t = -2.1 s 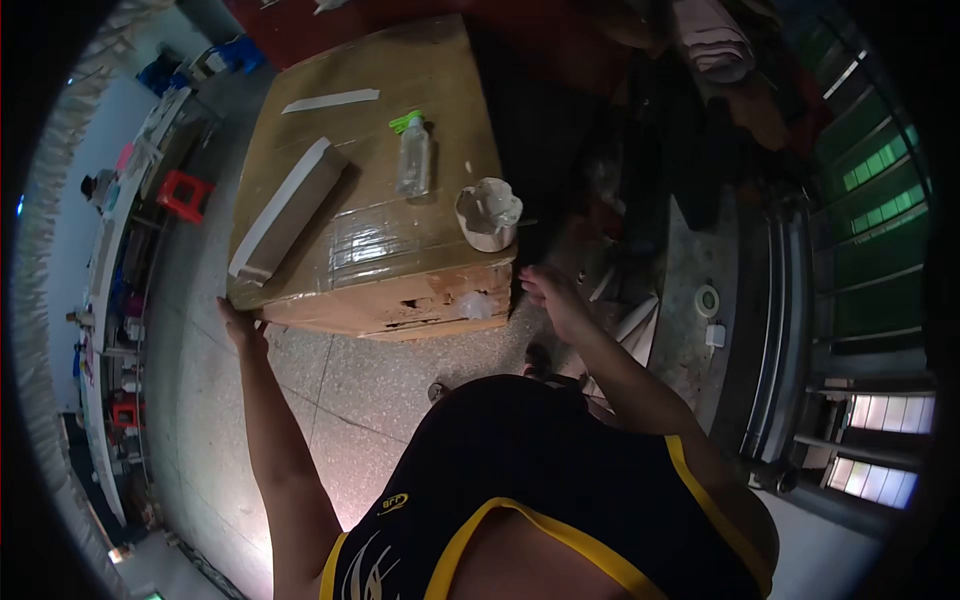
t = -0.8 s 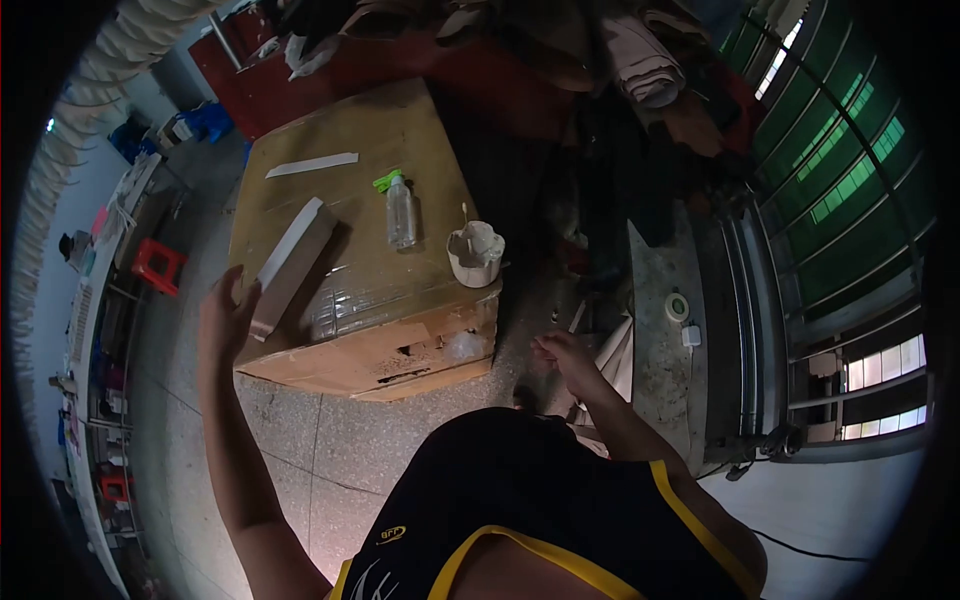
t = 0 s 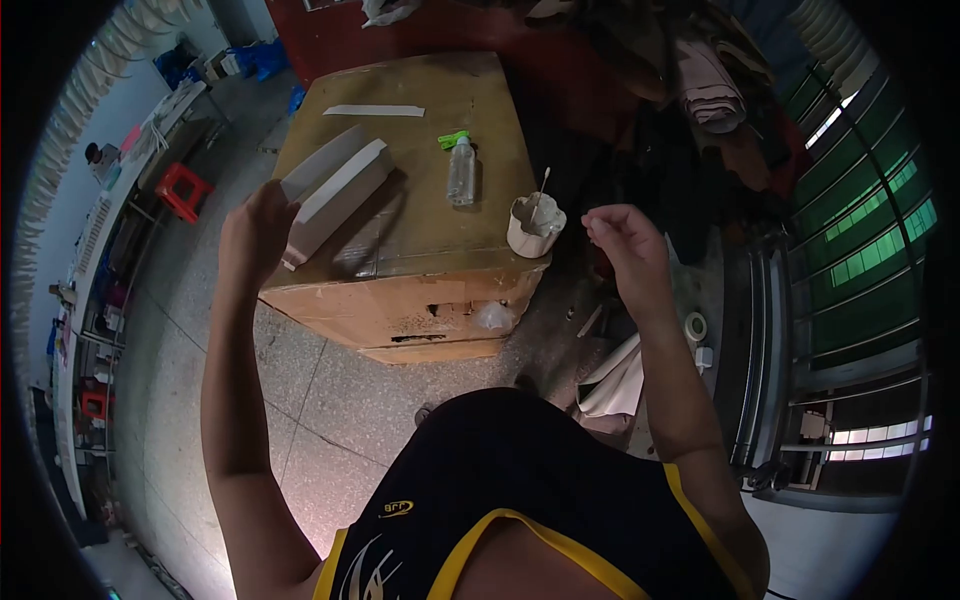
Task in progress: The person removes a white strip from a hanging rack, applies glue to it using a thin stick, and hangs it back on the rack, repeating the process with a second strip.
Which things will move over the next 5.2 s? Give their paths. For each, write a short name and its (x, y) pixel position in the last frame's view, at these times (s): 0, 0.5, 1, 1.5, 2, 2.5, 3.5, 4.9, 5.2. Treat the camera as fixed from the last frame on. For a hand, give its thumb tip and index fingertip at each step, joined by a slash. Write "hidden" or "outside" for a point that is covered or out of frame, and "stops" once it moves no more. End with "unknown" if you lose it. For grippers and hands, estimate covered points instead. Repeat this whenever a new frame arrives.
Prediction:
thin glue stick: (540, 195) (535, 202) (540, 218) (556, 189) (558, 142) (505, 143) (506, 150) (482, 217) (451, 285)
curved white strip: (322, 162) (194, 200) (244, 247) (290, 235) (332, 227) (368, 234) (375, 233) (388, 233) (385, 220)
left hand: (293, 206)/(280, 192) (245, 268)/(233, 248) (317, 302)/(304, 275) (364, 304)/(355, 276) (395, 306)/(398, 289) (415, 318)/(415, 310) (419, 320)/(417, 301) (419, 325)/(427, 317) (420, 316)/(425, 308)
right hand: (598, 223)/(591, 215) (543, 177)/(551, 171) (546, 198)/(556, 199) (570, 159)/(584, 159) (743, 105)/(739, 112) (665, 132)/(665, 138) (653, 135)/(651, 141) (622, 167)/(627, 177) (585, 200)/(590, 206)

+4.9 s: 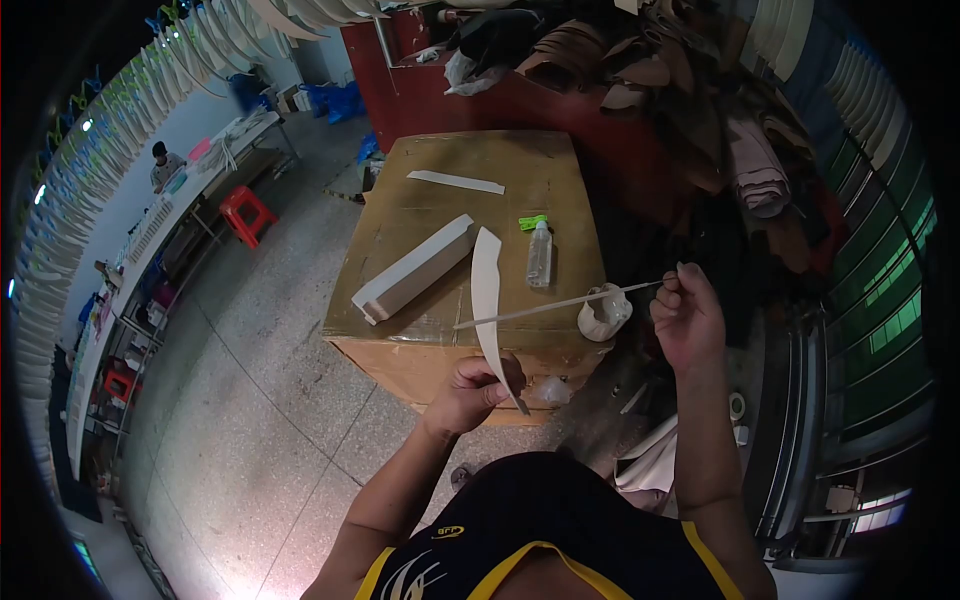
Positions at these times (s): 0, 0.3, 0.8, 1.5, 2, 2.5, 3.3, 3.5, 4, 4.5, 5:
thin glue stick: (562, 304) (530, 361) (520, 398) (536, 413) (604, 292) (558, 236) (552, 251) (531, 282) (528, 345) (569, 309) (649, 267)
curved white strip: (486, 312) (483, 300) (469, 290) (484, 281) (436, 268) (411, 328) (446, 347) (450, 345) (422, 326) (369, 314) (381, 274)
left hand: (506, 395)/(512, 389) (506, 387)/(510, 381) (501, 372)/(506, 357) (501, 352)/(500, 328) (391, 294)/(391, 237) (390, 336)/(370, 264) (415, 349)/(402, 289) (418, 345)/(402, 285) (389, 329)/(370, 265) (296, 292)/(289, 222) (344, 250)/(333, 178)
right hand: (686, 270)/(689, 279) (654, 298)/(657, 304) (631, 330)/(633, 335) (646, 336)/(648, 343) (767, 253)/(766, 261) (716, 179)/(724, 194) (689, 187)/(701, 204) (672, 199)/(685, 217) (574, 291)/(594, 296) (633, 243)/(652, 253) (676, 215)/(700, 220)

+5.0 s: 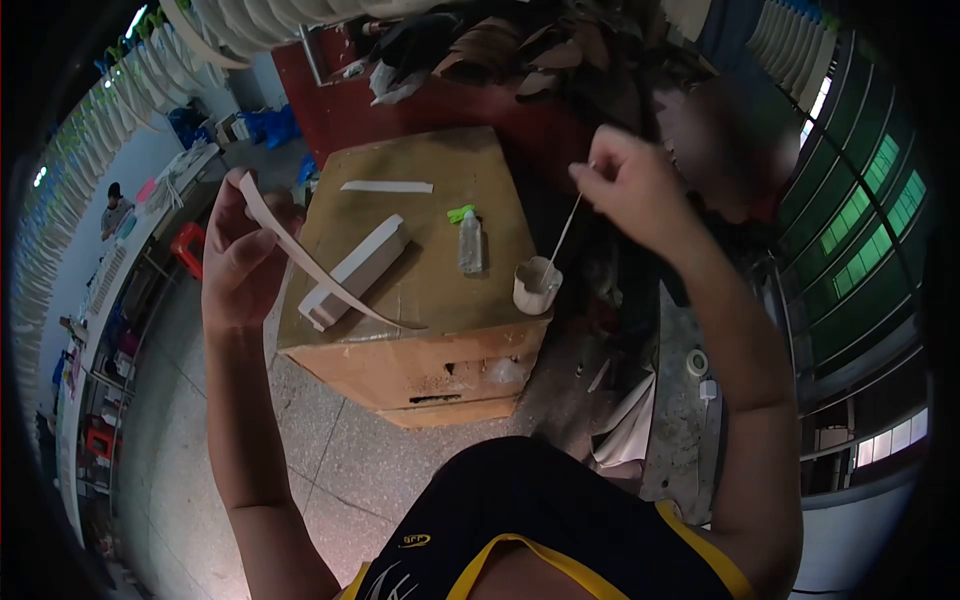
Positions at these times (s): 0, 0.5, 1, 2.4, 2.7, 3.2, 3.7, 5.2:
thin glue stick: (566, 229) (543, 266) stops
curved white strip: (307, 265) (442, 69) (696, 15) outside outside outside outside hidden
left hand: (268, 241)/(256, 184) (422, 5)/outside outside outside outside outside outside (344, 281)/(332, 275)
right hand: (577, 173)/(602, 174) (698, 110)/(700, 114) unknown

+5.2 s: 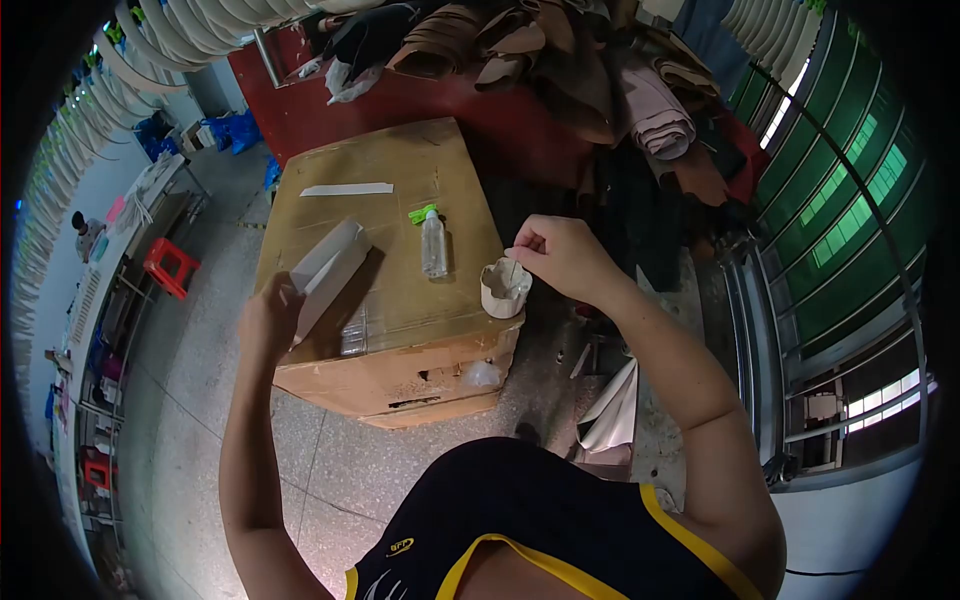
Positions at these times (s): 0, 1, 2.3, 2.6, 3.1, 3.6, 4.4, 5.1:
thin glue stick: (511, 273) (552, 208) hidden (469, 249) (463, 272) (442, 368) (439, 409) (482, 363)
curved white strip: (322, 258) (303, 323) (379, 334) (381, 337) (383, 338) (368, 325) (352, 318) (367, 293)
left hand: (304, 300)/(292, 295) (370, 378)/(362, 356) (420, 402)/(419, 385) (423, 406)/(423, 391) (424, 409)/(425, 396) (421, 395)/(417, 379) (408, 382)/(398, 353) (376, 354)/(366, 319)
right hand: (515, 252)/(524, 250) (614, 129)/(623, 135) unknown

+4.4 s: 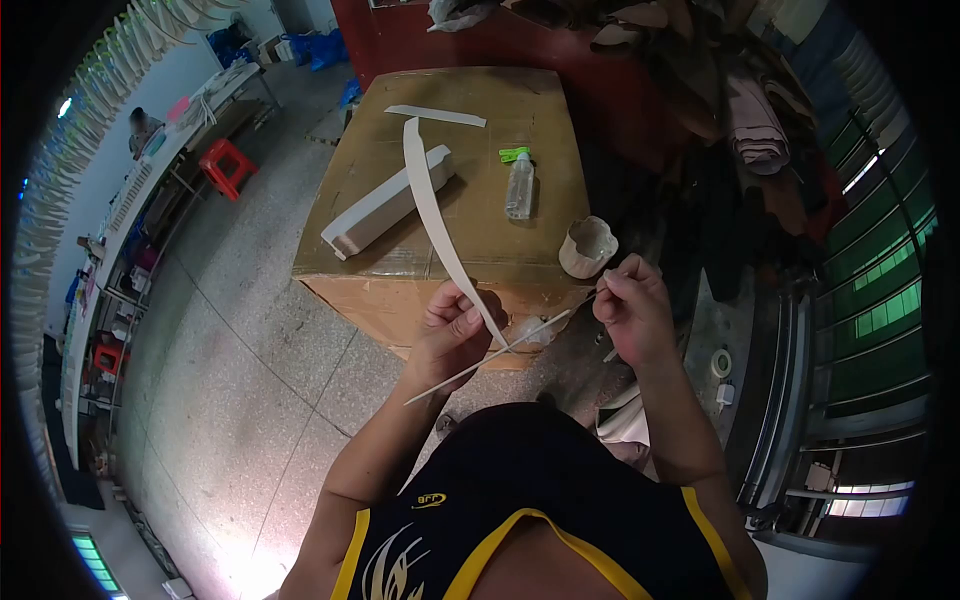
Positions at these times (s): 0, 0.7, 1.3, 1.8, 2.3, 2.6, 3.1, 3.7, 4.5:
thin glue stick: (499, 352) (565, 314) (562, 165) (537, 177) (517, 241) (528, 264) (565, 243) (597, 232) (597, 232)
curved white strip: (437, 232) (465, 208) (395, 243) (417, 273) (424, 267) (413, 256) (353, 213) (416, 157) (796, 18)
left hand: (479, 315)/(478, 281) (455, 276)/(453, 236) (375, 245)/(354, 162) (388, 278)/(377, 200) (397, 275)/(387, 190) (375, 249)/(362, 164) (273, 176)/(274, 94) (374, 107)/(372, 28) unknown
right hand: (617, 272)/(621, 280) (702, 238)/(707, 248) (721, 124)/(731, 140) (686, 121)/(702, 141) (642, 150)/(659, 168) (570, 214)/(590, 224) (652, 165)/(666, 180) (618, 195)/(640, 195) unknown

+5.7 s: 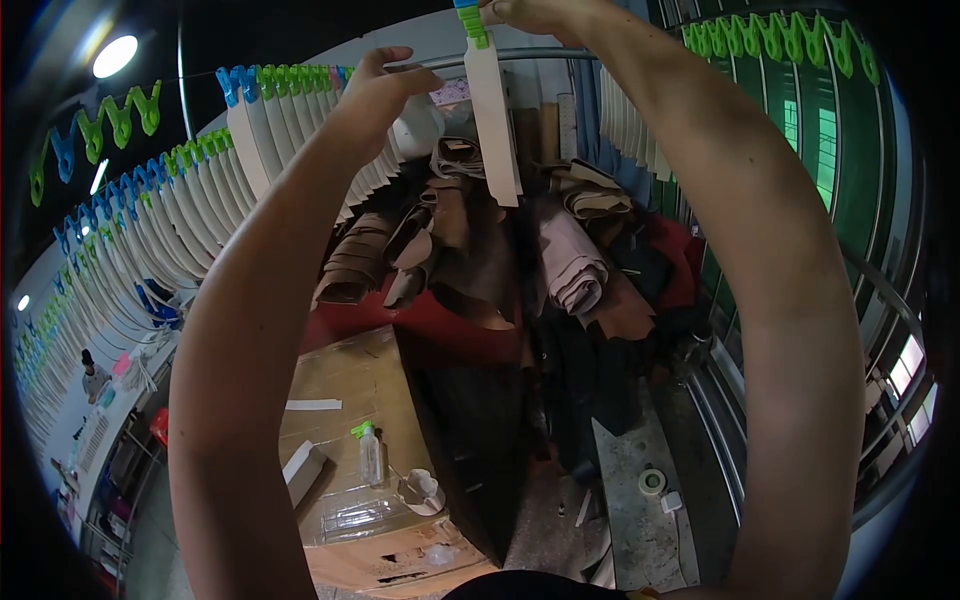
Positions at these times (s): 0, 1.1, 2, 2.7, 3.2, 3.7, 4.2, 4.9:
thin glue stick: (411, 483) (411, 483) (408, 480) (423, 484) (405, 444) (396, 446) (394, 452) (398, 464)
curved white strip: hidden hidden (285, 474) (210, 480) (264, 521) (309, 530) (316, 535) (322, 536)
left hand: (436, 72)/(412, 53) (203, 441)/(203, 384) (272, 507)/(264, 505) (250, 534)/(237, 522) (318, 566)/(311, 554) (358, 581)/(350, 570) (362, 587)/(356, 575) (364, 587)/(360, 577)
right hand: outside (546, 56)/(559, 31) (386, 472)/(395, 467) (410, 479)/(422, 475) (393, 396)/(408, 393) (478, 411)/(478, 419) (473, 426)/(470, 431) (470, 435)/(472, 441)

